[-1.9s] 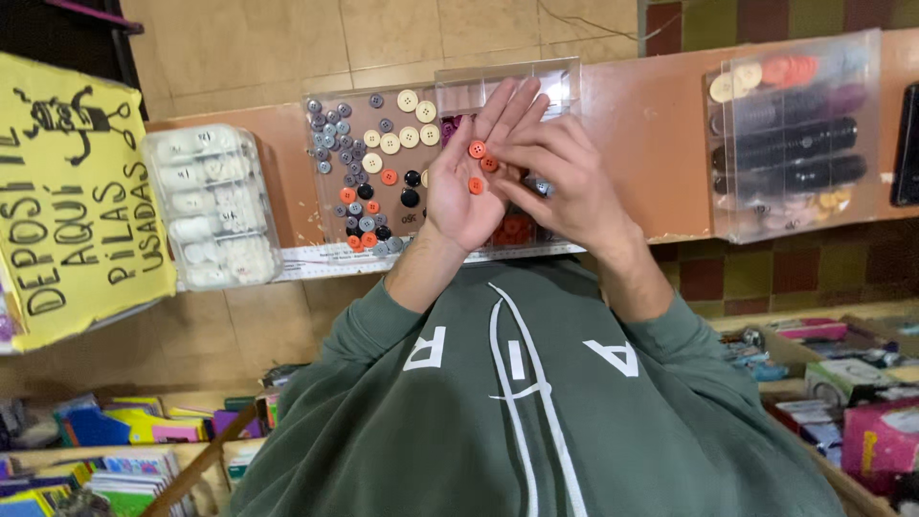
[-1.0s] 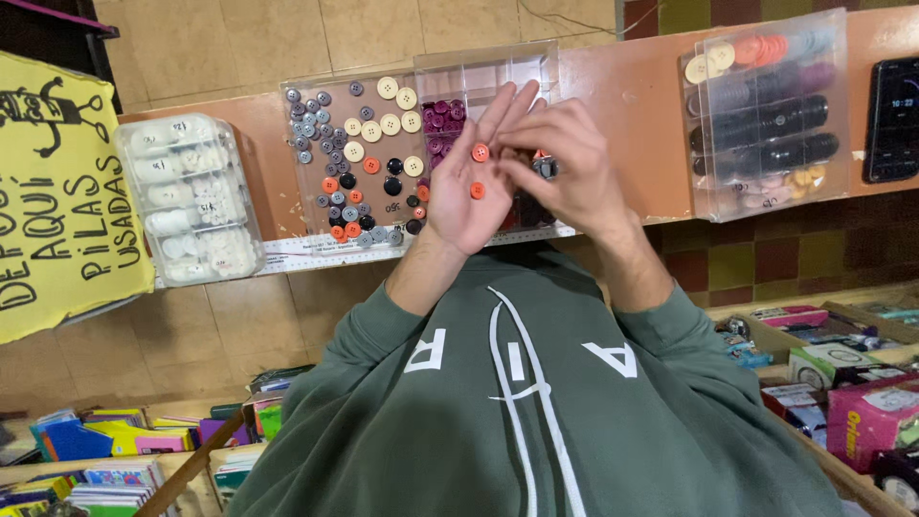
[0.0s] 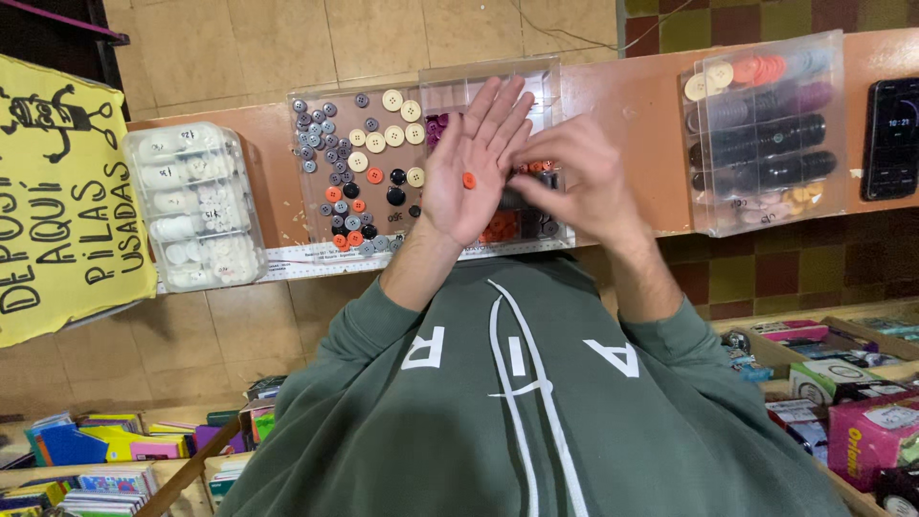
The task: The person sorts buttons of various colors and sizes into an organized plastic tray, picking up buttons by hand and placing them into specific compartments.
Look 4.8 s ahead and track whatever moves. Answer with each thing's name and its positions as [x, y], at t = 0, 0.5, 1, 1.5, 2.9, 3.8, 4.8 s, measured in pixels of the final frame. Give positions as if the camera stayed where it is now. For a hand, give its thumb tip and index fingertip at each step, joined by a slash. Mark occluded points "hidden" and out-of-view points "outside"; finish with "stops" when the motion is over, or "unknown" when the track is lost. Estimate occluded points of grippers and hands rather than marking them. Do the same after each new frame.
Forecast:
orange button: [375, 175] [375, 175] [375, 175] [372, 177] [387, 254] [517, 204] [501, 189]
left hand: [453, 109]/[498, 78] [426, 89]/[470, 56] [123, 280]/[155, 274] [301, 217]/[296, 207] [376, 252]/[375, 262] [490, 208]/[487, 209] [428, 210]/[427, 191]
right hand: [510, 177]/[519, 155] [528, 141]/[532, 129] [492, 162]/[496, 148] [373, 186]/[370, 155] [399, 242]/[402, 239] [522, 213]/[525, 203] [504, 199]/[505, 185]

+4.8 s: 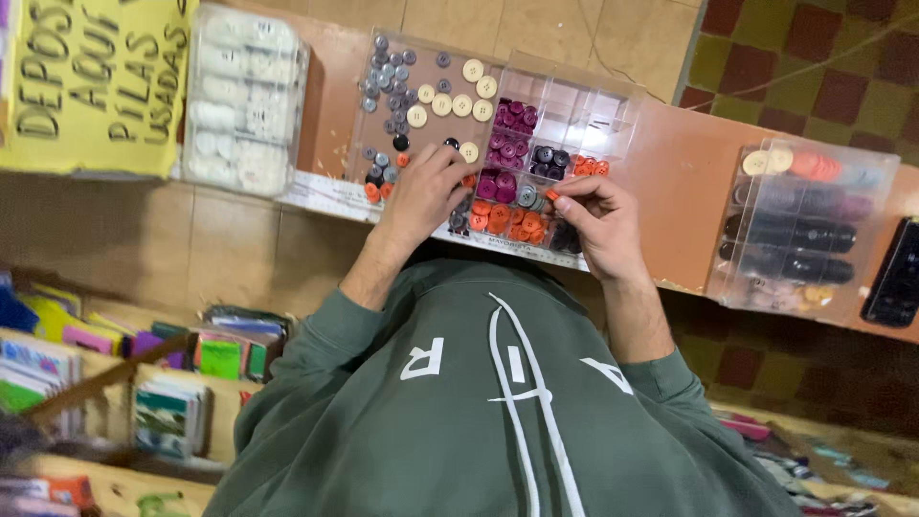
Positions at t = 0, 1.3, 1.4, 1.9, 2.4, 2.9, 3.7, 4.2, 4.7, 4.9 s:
orange button: [551, 194] [552, 159] [552, 155] [545, 156] [542, 168] [549, 158] [558, 142] [580, 124] [526, 224] [495, 222]
left hand: [467, 191]/[474, 172] [546, 161]/[553, 155] [542, 160]/[551, 151] [534, 153]/[558, 120] [539, 160]/[557, 148] [539, 177]/[563, 159] [540, 168]/[543, 127] [363, 136]/[361, 118] [352, 145]/[355, 124] [355, 147]/[357, 129]
right hand: [551, 204]/[555, 191] [551, 176]/[554, 172] [549, 171]/[554, 166] [535, 171]/[548, 160] [537, 181]/[547, 176] [529, 190]/[541, 186] [542, 158]/[560, 150] [569, 134]/[585, 128] [524, 229]/[535, 224] [487, 237]/[500, 229]

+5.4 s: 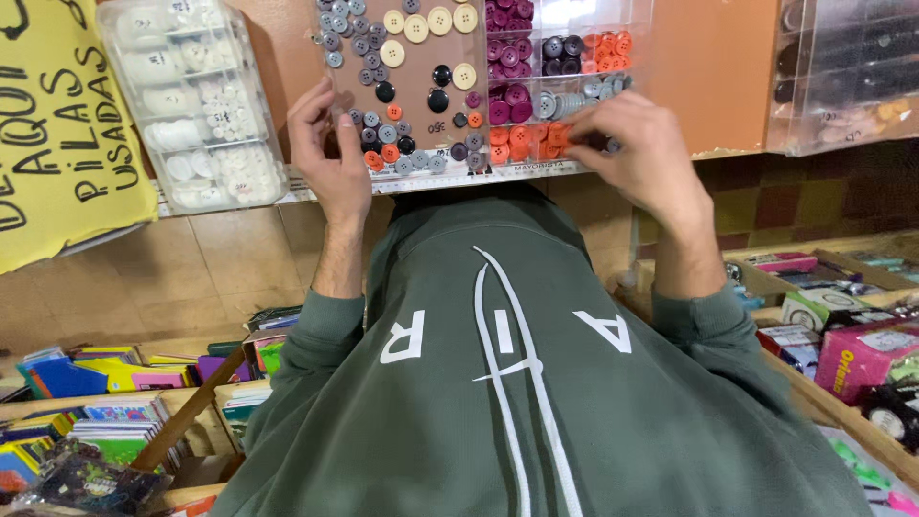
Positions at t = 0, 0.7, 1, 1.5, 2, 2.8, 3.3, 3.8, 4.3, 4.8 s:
orange button: [373, 159] [373, 159] [373, 159] [373, 159] [373, 159] [375, 162] [376, 164] [367, 160] [375, 160] [387, 146]
orange button: [389, 152] [389, 152] [389, 152] [389, 152] [380, 154] [555, 123] hidden hidden hidden hidden
left hand: [340, 119]/[334, 95] [341, 119]/[336, 97] [340, 119]/[335, 97] [328, 123]/[319, 100] [361, 170]/[343, 154] [452, 122]/[452, 115] [365, 106]/[366, 103] [367, 158]/[347, 150] [377, 167]/[362, 153] [352, 160]/[357, 159]
right hand: [561, 151]/[569, 135] [567, 158]/[577, 138] [568, 159]/[578, 139] [542, 157]/[555, 133] [382, 162]/[384, 142] [557, 121]/[559, 108] [572, 132]/[579, 115] [406, 123]/[398, 109] [374, 116]/[391, 97] [385, 112]/[385, 109]

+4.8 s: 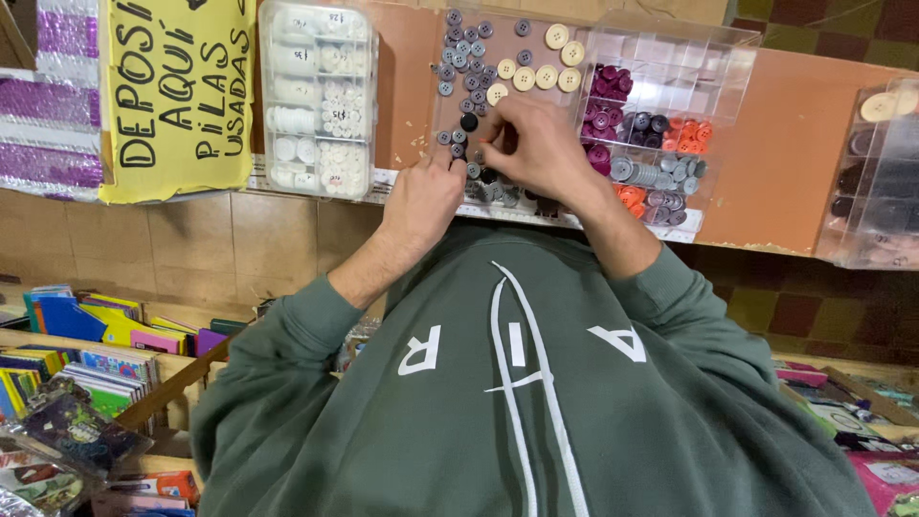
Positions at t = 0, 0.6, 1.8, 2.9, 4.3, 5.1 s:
orange button: [495, 149] [520, 160] [539, 148] [547, 151] [566, 113] [564, 119]
orange button: [480, 176] [513, 162] hidden hidden [550, 117] hidden
left hand: [441, 181]/[447, 181] [520, 165]/[523, 149] [536, 149]/[543, 125] [555, 160]/[552, 112] [552, 120]/[548, 81] [554, 126]/[556, 107]
right hand: [492, 147]/[494, 145] [520, 177]/[524, 160] [545, 150]/[546, 147] [550, 154]/[552, 139] [576, 116]/[580, 88] [573, 124]/[581, 116]

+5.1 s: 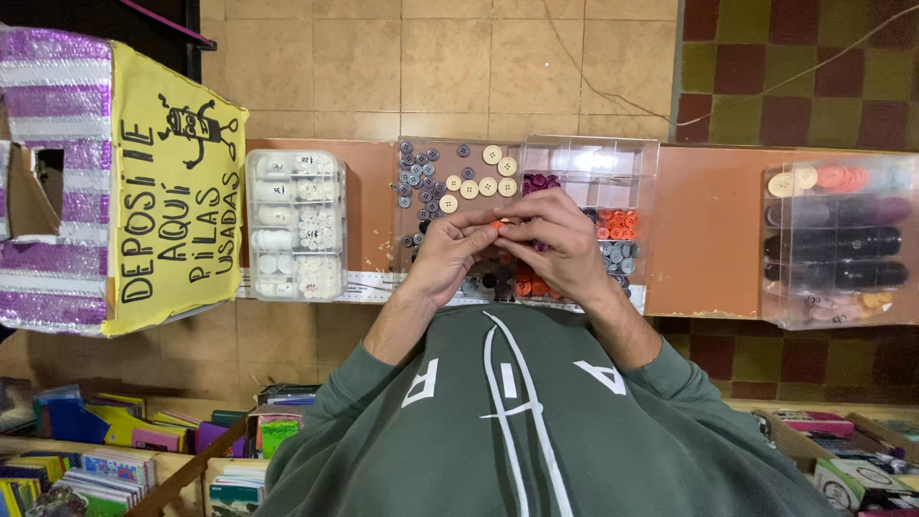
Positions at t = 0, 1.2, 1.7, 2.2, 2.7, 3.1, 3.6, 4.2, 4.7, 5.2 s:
orange button: [498, 225] [496, 227] [497, 238] [544, 269] [593, 302] [591, 315] [518, 298] [395, 284] hidden hidden
left hand: [493, 229]/[495, 212] [497, 243]/[493, 214] [496, 243]/[492, 217] [513, 257]/[515, 224] [572, 293]/[583, 262] [578, 308]/[590, 284] [506, 291]/[518, 269] [378, 262]/[406, 251] [422, 278]/[455, 256] [490, 282]/[509, 252]
right hand: [494, 237]/[499, 232] [495, 243]/[497, 238] [496, 244]/[494, 233] [516, 255]/[515, 246] [591, 305]/[600, 292] [601, 329]/[606, 315] [506, 309]/[513, 292] [444, 280]/[454, 256] [420, 302]/[419, 298] [484, 291]/[489, 294]

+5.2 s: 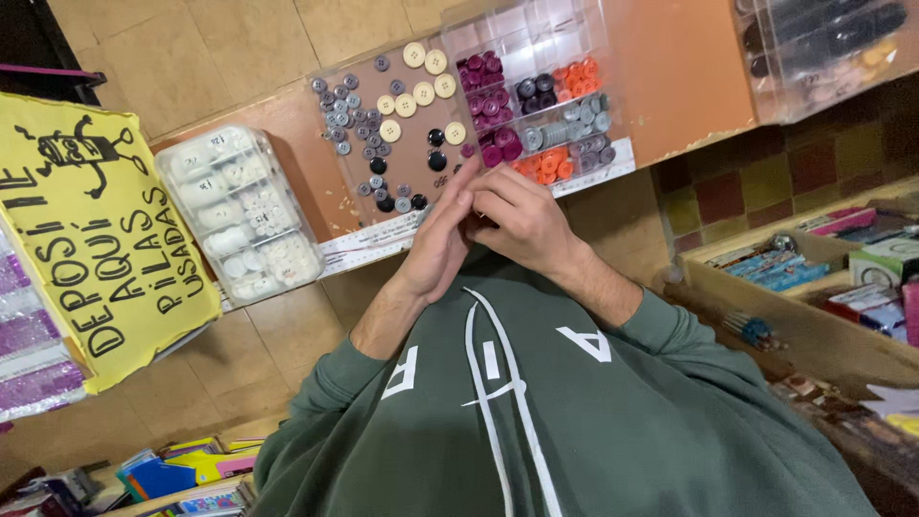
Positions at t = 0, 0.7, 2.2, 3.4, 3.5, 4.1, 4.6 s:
left hand: [465, 196]/[474, 159] [541, 119]/[553, 86] [534, 91]/[562, 62] [308, 186]/[302, 174] [331, 195]/[319, 183] [360, 141]/[351, 107] [346, 160]/[341, 144]
right hand: [464, 209]/[469, 209] [552, 109]/[549, 102] [565, 108]/[567, 98] [606, 49]/[610, 20] [596, 52]/[601, 16] [592, 69]/[591, 34] [524, 98]/[524, 77]

